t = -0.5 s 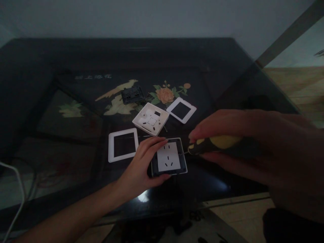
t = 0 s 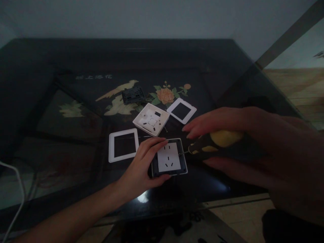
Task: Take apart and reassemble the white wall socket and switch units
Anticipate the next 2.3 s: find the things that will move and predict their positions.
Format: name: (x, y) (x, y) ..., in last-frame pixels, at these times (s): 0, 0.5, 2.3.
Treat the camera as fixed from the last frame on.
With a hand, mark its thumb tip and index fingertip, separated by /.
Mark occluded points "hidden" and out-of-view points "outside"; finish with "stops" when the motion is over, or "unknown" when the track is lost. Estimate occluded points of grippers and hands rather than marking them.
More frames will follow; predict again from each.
yellow and black screwdriver: (210, 143) (207, 153) hidden
right hand: (204, 153)/(186, 137) (201, 156)/(189, 147) unknown

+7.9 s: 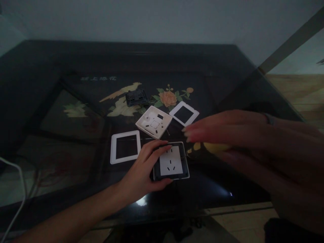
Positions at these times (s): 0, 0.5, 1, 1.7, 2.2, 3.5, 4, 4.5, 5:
yellow and black screwdriver: (204, 146) (205, 144) (206, 146) (209, 150) (211, 151) (212, 126) (202, 126) (189, 132) (173, 135)
small metal screw: (168, 132) (168, 132) (168, 132) (168, 132) (168, 132) (168, 132) (162, 140) (156, 149) (149, 157)
left hand: (168, 177)/(171, 147) (168, 177)/(171, 148) (168, 177)/(171, 148) (168, 176)/(172, 148) (167, 177)/(172, 148) (147, 127)/(154, 118) (167, 133)/(171, 134) (164, 129)/(164, 129) (152, 154)/(157, 152)
right hand: (214, 149)/(189, 138) (220, 144)/(192, 125) unknown

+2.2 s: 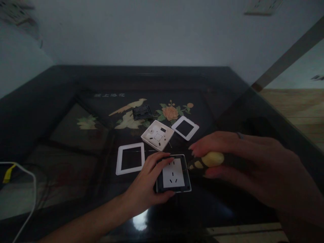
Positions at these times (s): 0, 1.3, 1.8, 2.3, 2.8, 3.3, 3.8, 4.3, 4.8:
yellow and black screwdriver: (204, 162) (210, 140) (202, 140) (190, 144) (175, 147) stops
small metal screw: (170, 145) (170, 145) (167, 151) (164, 159) (160, 168) (159, 168) (157, 165) hidden hidden
left hand: (170, 190)/(174, 160) (151, 139)/(157, 131) (169, 145)/(173, 146) (167, 141)/(167, 141) (156, 165)/(160, 164) (156, 166)/(159, 167) (155, 164)/(158, 164) (156, 165)/(159, 165) (158, 168)/(160, 168)
right hand: (200, 168)/(193, 157) (218, 137)/(221, 135) (203, 140)/(209, 137) (192, 148)/(191, 145) (181, 148)/(176, 147) (175, 189)/(166, 163) (167, 189)/(162, 157) (166, 184)/(161, 159) (165, 186)/(160, 158)

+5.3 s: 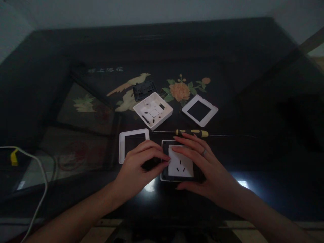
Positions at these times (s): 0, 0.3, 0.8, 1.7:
right hand: (176, 186)/(171, 151) (178, 181)/(176, 149) (186, 172)/(182, 147) (182, 183)/(175, 151)

